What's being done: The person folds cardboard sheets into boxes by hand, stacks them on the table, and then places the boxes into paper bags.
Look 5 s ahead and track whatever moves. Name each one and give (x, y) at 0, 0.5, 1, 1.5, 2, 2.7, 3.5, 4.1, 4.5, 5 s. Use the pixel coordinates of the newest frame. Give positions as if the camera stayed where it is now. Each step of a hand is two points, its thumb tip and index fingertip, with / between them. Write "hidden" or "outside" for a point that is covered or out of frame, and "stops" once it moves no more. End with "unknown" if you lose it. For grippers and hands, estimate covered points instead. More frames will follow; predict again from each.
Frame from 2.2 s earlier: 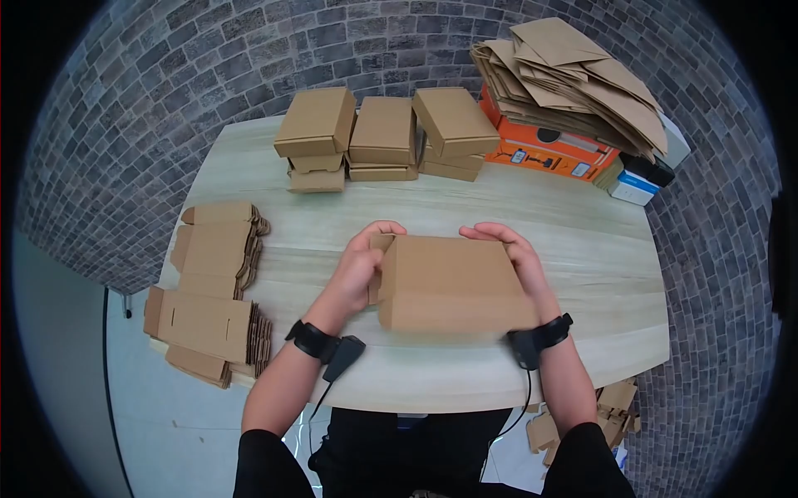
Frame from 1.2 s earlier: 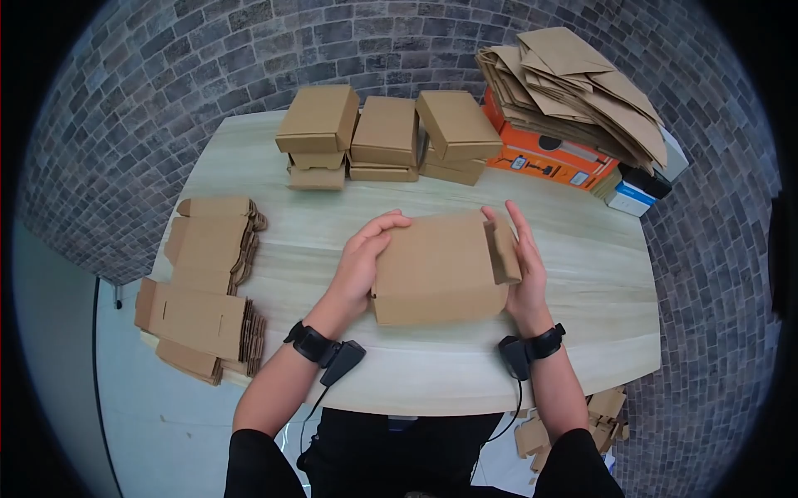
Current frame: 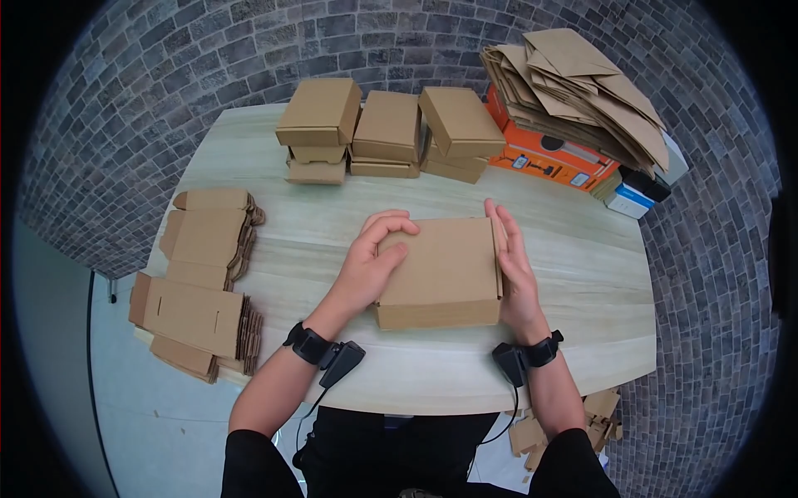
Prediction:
brown cardboard folding box: (440, 270) (420, 262) (440, 264) (460, 251) (457, 242) (454, 246) (449, 247) (455, 251) (429, 58) (421, 98)
left hand: (397, 245)/(413, 231) (375, 233)/(396, 225) (390, 243)/(408, 235) (412, 274)/(416, 216) (418, 258)/(399, 199) (403, 236)/(405, 198) (400, 239)/(407, 223) (413, 268)/(403, 240) (396, 94)/(404, 69) (416, 142)/(429, 136)
right hand: (497, 251)/(496, 205) (471, 294)/(474, 220) (461, 271)/(474, 224) (514, 237)/(482, 224) (522, 243)/(509, 208) (527, 243)/(518, 200) (520, 244)/(496, 228) (528, 240)/(510, 226) (535, 231)/(515, 218) (536, 232)/(516, 222)

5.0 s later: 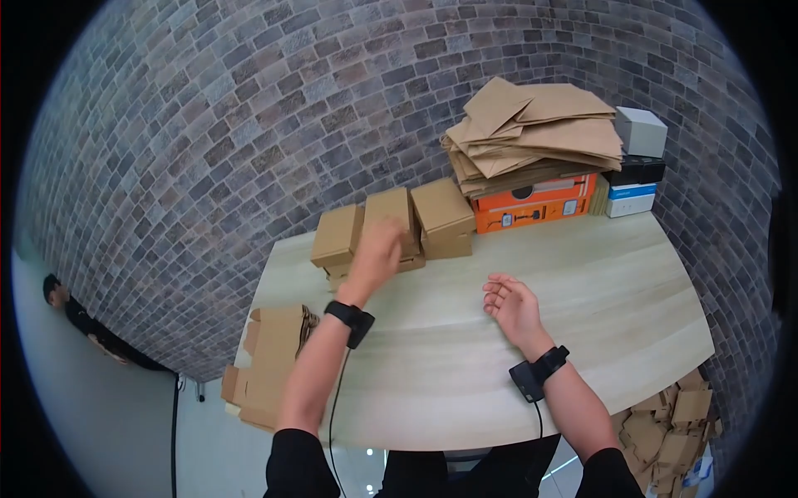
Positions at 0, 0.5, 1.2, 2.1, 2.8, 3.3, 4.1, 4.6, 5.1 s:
brown cardboard folding box: (390, 212) (378, 222) stops
brown cardboard folding box: (268, 365) (268, 365) (268, 365) (274, 370) (254, 310) (427, 282) (447, 335) (440, 334) (426, 326)
left hand: (396, 245)/(401, 238) (250, 365)/(237, 357) (248, 388)/(243, 370) (246, 383)/(241, 383) (215, 327)/(215, 291) (392, 321)/(391, 280) (402, 326)/(406, 303) (404, 313)/(405, 296) (389, 308)/(397, 295)
right hand: (509, 279)/(492, 277) (499, 283)/(483, 280) (496, 287)/(480, 283) (494, 286)/(479, 284) (486, 294)/(470, 291) (470, 305)/(464, 291) (474, 314)/(464, 282) (476, 311)/(459, 279) (458, 320)/(459, 284)

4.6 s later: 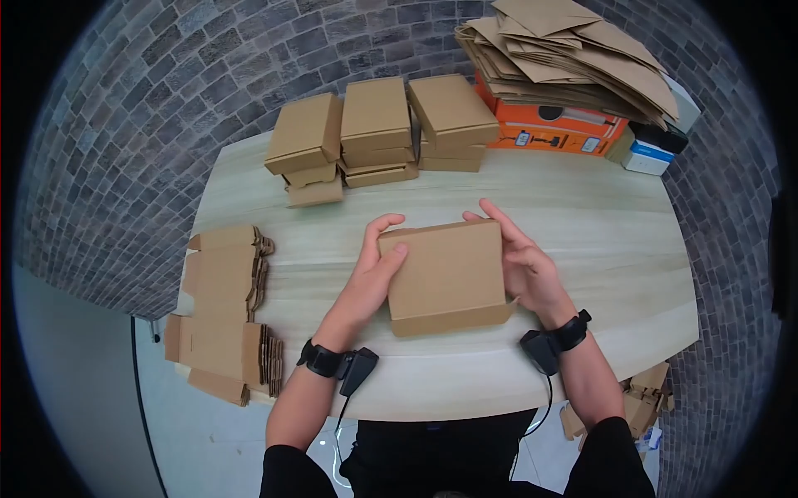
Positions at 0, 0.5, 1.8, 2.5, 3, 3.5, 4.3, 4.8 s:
brown cardboard folding box: (448, 276) (430, 264) (471, 229) (467, 225) (453, 249) (458, 249) (454, 252) (462, 250)
left hand: (404, 246)/(403, 220) (378, 235)/(389, 217) (422, 261)/(390, 207) (413, 256)/(394, 213) (400, 248)/(375, 205) (387, 245)/(380, 199) (384, 240)/(400, 206) (413, 261)/(406, 209)
right hand: (509, 254)/(481, 205) (484, 264)/(488, 213) (525, 230)/(500, 210) (513, 225)/(517, 184) (502, 234)/(493, 202) (510, 229)/(499, 200) stops

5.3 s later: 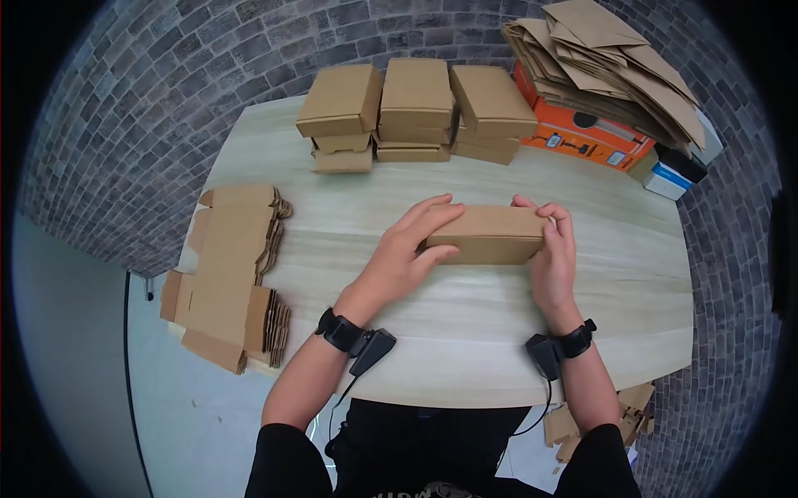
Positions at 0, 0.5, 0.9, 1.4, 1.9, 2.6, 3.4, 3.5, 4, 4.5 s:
brown cardboard folding box: (486, 234) (474, 233) (461, 204) (493, 77) stops
brown cardboard folding box: (227, 273) (227, 273) (227, 273) (227, 273) (227, 273) (227, 273) (219, 281) (220, 279) (198, 261) (455, 241)
left hand: (453, 254)/(458, 207) (448, 262)/(456, 212) (443, 229)/(445, 172) (488, 99)/(508, 67) (190, 185)/(193, 176) (187, 301)/(184, 290) (184, 303)/(173, 282) (183, 304)/(173, 283) (147, 280)/(146, 267) (352, 205)/(358, 161)
right hand: (547, 226)/(537, 206) (557, 222)/(539, 184) (591, 210)/(564, 186) (570, 209)/(548, 197) (556, 212)/(538, 200) stops

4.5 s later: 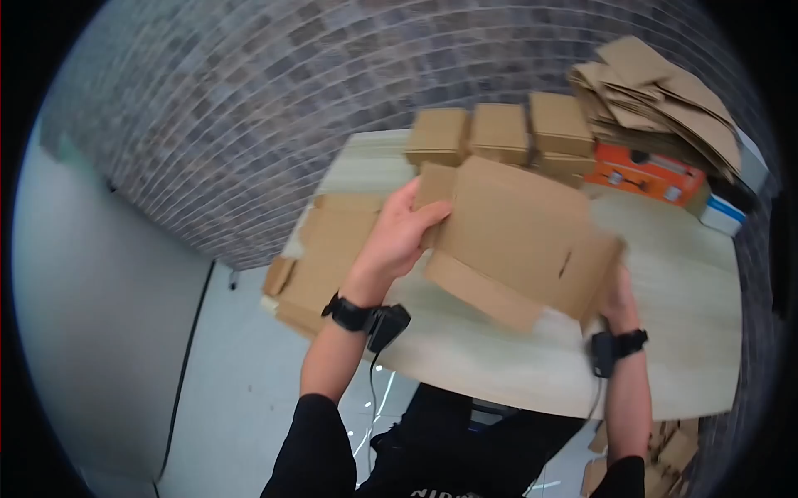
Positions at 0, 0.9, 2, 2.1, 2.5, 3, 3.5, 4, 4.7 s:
brown cardboard folding box: (517, 243) (556, 250) (538, 284) (535, 285) (542, 291) (543, 292) (526, 262) (548, 250) (546, 242)
left hand: (447, 207)/(453, 180) (495, 267)/(499, 221) (498, 227)/(510, 229) (489, 222)/(505, 228) (497, 236)/(503, 236) (513, 253)/(518, 245) (487, 229)/(498, 221) (499, 223)/(523, 227) (520, 242)/(499, 203)
right hand: (606, 244)/(583, 238) (582, 279)/(574, 235) (589, 264)/(579, 242) (588, 263)/(581, 241) (589, 260)/(580, 243) (583, 247)/(572, 227) (583, 263)/(579, 215) (586, 251)/(590, 226) (589, 244)/(597, 213)

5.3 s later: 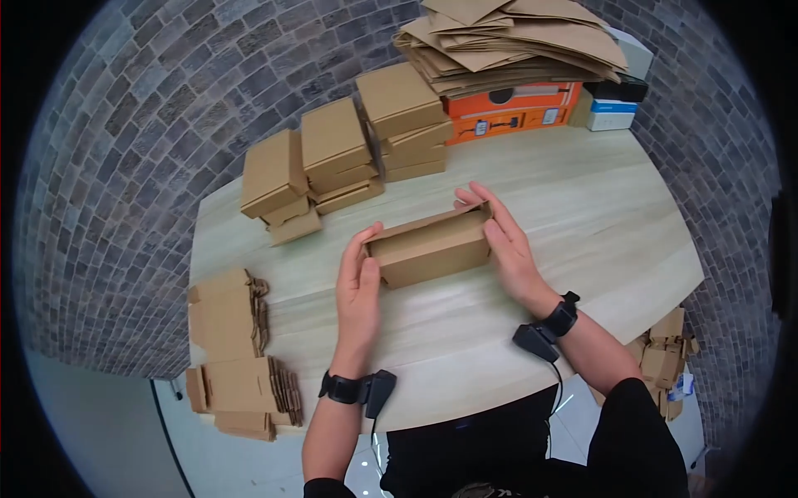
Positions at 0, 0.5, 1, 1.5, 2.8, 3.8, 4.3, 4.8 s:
left hand: (372, 258)/(369, 229) (377, 259)/(359, 218) (376, 263)/(363, 222) (380, 266)/(364, 227) (381, 262)/(372, 226) (380, 264)/(374, 257) stops
right hand: (487, 222)/(471, 187) (487, 227)/(472, 188) (487, 227)/(479, 186) (486, 229)/(480, 186) (503, 210)/(475, 214) (504, 210)/(473, 215) (501, 214)/(474, 215) (499, 219)/(468, 215)

